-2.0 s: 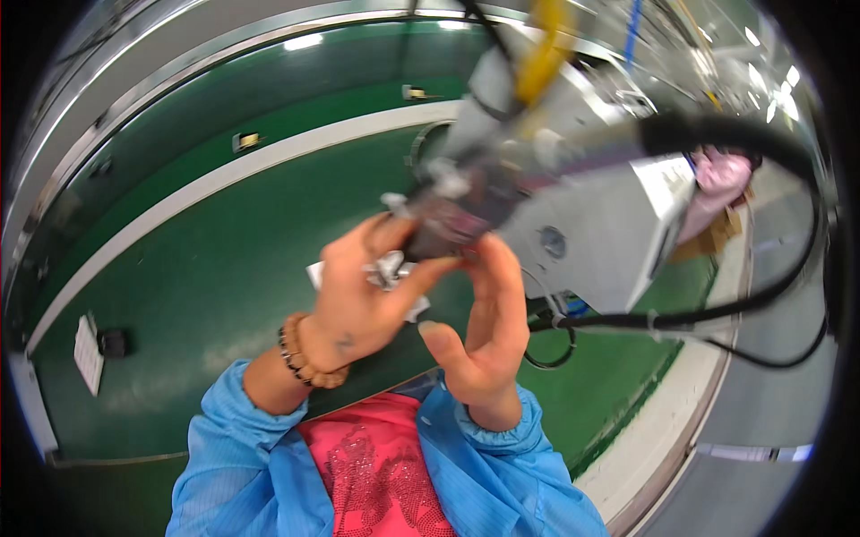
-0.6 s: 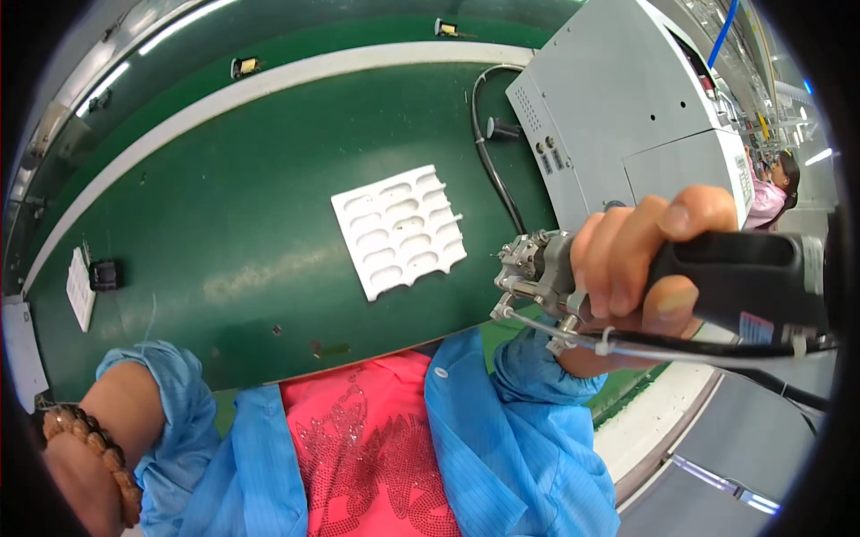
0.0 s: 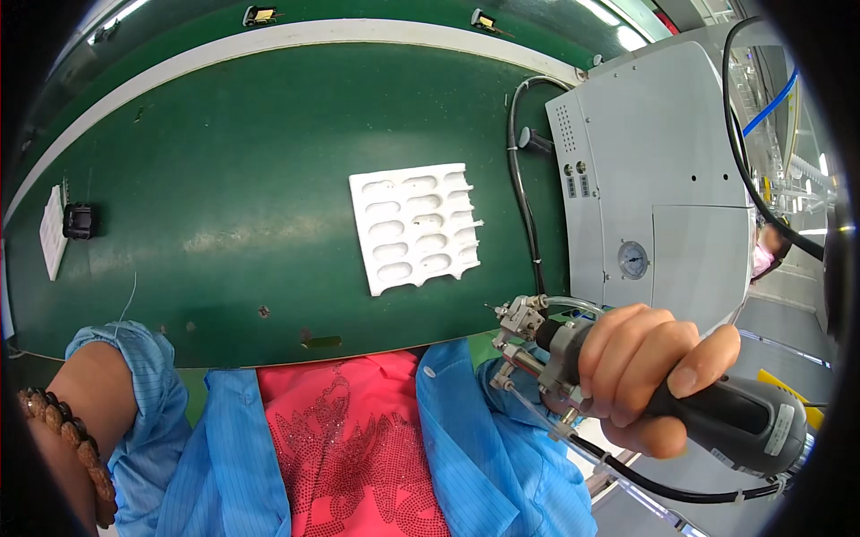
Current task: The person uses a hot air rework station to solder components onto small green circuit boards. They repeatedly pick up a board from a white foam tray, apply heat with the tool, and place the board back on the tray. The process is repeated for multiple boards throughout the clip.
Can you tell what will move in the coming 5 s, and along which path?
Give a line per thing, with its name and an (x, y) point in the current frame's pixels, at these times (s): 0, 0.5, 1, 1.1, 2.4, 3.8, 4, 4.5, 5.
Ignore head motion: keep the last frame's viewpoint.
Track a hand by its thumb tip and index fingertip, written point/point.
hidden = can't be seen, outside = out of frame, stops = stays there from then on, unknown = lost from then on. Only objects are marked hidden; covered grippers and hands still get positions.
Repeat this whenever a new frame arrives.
gray handheld power tool with metal nozzle: (658, 389) (651, 390) (671, 372) (669, 358) (577, 182) (522, 155) (520, 153) (499, 143) (588, 221)
small green circuit board assembly: (261, 15) (261, 15) outside (314, 22) (420, 210) stops
right hand: (647, 483)/(685, 385) (667, 458)/(693, 386) (683, 445)/(715, 380) (683, 438)/(716, 371) (730, 299)/(689, 146) (673, 279)/(609, 90) (668, 279)/(607, 85) (623, 230)/(582, 88) (744, 350)/(713, 213)

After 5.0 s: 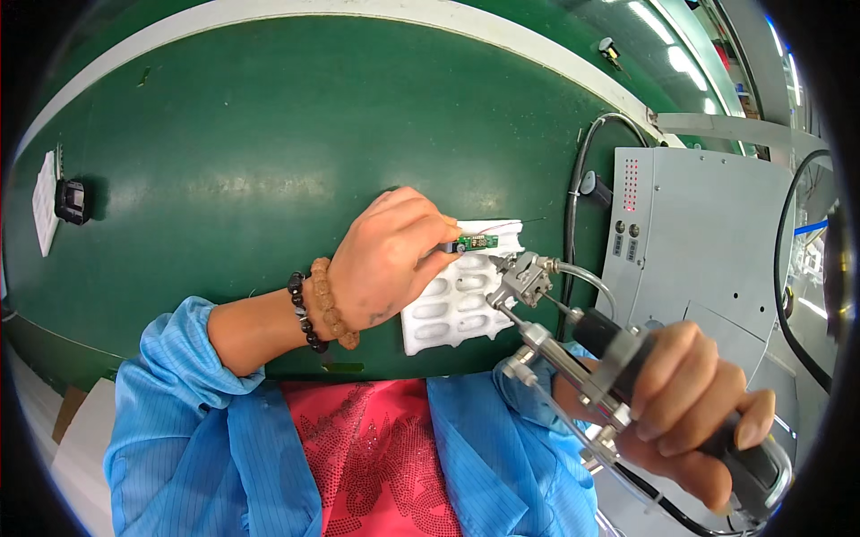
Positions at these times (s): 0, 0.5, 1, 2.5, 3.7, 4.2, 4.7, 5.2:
gray handheld power tool with metal nozzle: (652, 383) (668, 403) (681, 416) (657, 368) (678, 433) (700, 433) (701, 425) (679, 435)
small green circuit board assembly: (601, 42) (601, 42) (601, 42) (489, 255) (523, 261) hidden hidden hidden
small green circuit board assembly: (609, 51) (609, 51) (609, 51) (609, 51) (609, 51) (609, 51) (559, 58) (498, 265)
left hand: (447, 256)/(450, 236) (452, 254)/(458, 227) outside (447, 269)/(462, 239) (455, 252)/(461, 217) outside (520, 58)/(529, 41) (451, 267)/(471, 245)
right hand: (700, 523)/(735, 442) (691, 522)/(738, 449) (688, 528)/(740, 464) (682, 514)/(740, 406) outside/(741, 491) (687, 532)/(735, 464) (689, 530)/(738, 463) (674, 522)/(718, 465)

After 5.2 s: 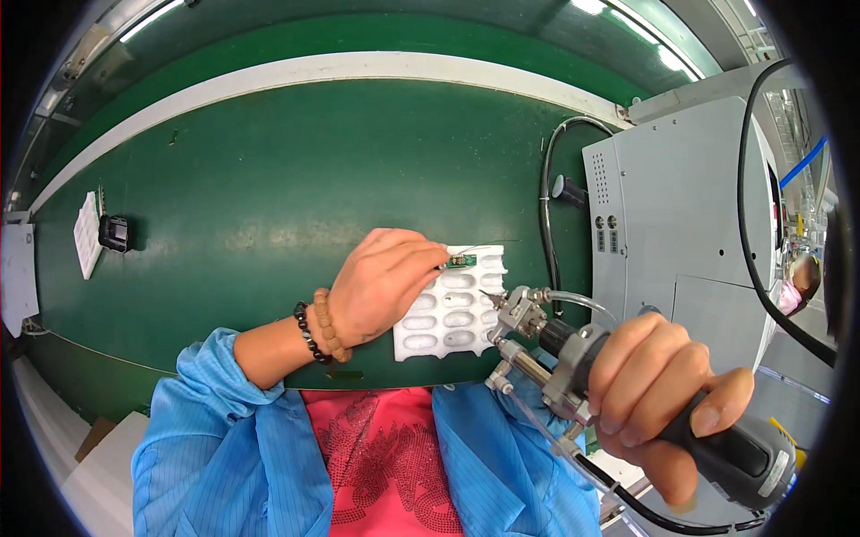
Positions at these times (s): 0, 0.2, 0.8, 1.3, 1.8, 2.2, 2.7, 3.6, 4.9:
gray handheld power tool with metal nozzle: (634, 387) (617, 347) (554, 297) (541, 298) (638, 375) (658, 388) (648, 386) (612, 407) (628, 411)
small green circuit board assembly: (457, 262) (458, 263) (437, 257) (430, 256) (424, 255) (430, 165) (162, 33) stops
left hand: (433, 276)/(446, 254) (436, 281)/(446, 253) (436, 285)/(445, 254) (436, 285)/(445, 257) (440, 283)/(445, 257) (434, 193)/(427, 163) (442, 345)/(458, 319) (448, 337)/(448, 316) (448, 332)/(452, 312)
right hand: (651, 493)/(698, 420) (644, 488)/(687, 366) (614, 455)/(640, 305) (580, 436)/(615, 309) (696, 503)/(732, 410) (683, 489)/(712, 403) (642, 473)/(677, 369) (598, 488)/(613, 417) (609, 477)/(622, 410)

